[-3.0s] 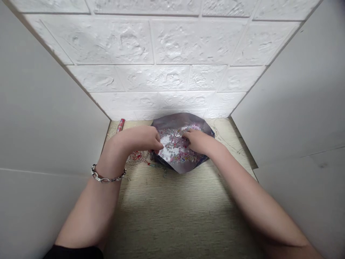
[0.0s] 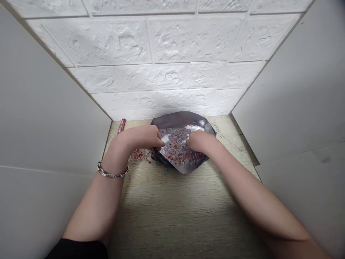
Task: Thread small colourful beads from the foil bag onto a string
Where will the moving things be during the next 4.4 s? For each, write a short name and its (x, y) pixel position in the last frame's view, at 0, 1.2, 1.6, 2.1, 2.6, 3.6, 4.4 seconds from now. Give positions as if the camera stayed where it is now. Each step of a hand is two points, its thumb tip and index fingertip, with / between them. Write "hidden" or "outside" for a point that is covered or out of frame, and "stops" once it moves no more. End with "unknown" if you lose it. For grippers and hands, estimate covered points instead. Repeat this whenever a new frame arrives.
right hand: (190, 142)/(191, 143) (160, 154)/(160, 134) (160, 148)/(160, 138) (164, 143)/(168, 141) (167, 141)/(172, 145) (201, 109)/(183, 126) (193, 144)/(190, 143)

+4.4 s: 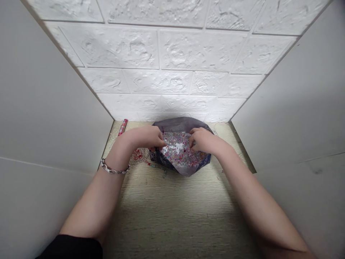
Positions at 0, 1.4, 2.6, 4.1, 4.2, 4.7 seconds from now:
thin beading string: (165, 145) (175, 131) (182, 130) stops
left hand: (165, 146)/(158, 152) (175, 132)/(172, 138) (183, 132)/(184, 136) (185, 128)/(181, 133) stops
right hand: (193, 148)/(190, 147) (191, 152)/(190, 155) (187, 129)/(185, 128) stops

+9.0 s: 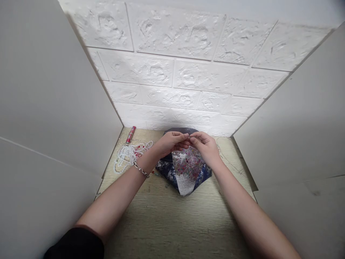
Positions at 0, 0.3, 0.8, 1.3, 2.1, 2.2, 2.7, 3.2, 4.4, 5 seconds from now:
right hand: (191, 139)/(191, 138) (190, 140)/(190, 137) (190, 139)/(188, 138) (194, 139)/(191, 141) (193, 138)/(189, 138) (193, 138)/(189, 138) (193, 138)/(188, 137) (193, 139)/(187, 138) (197, 135)/(197, 141) (193, 141)/(194, 136)

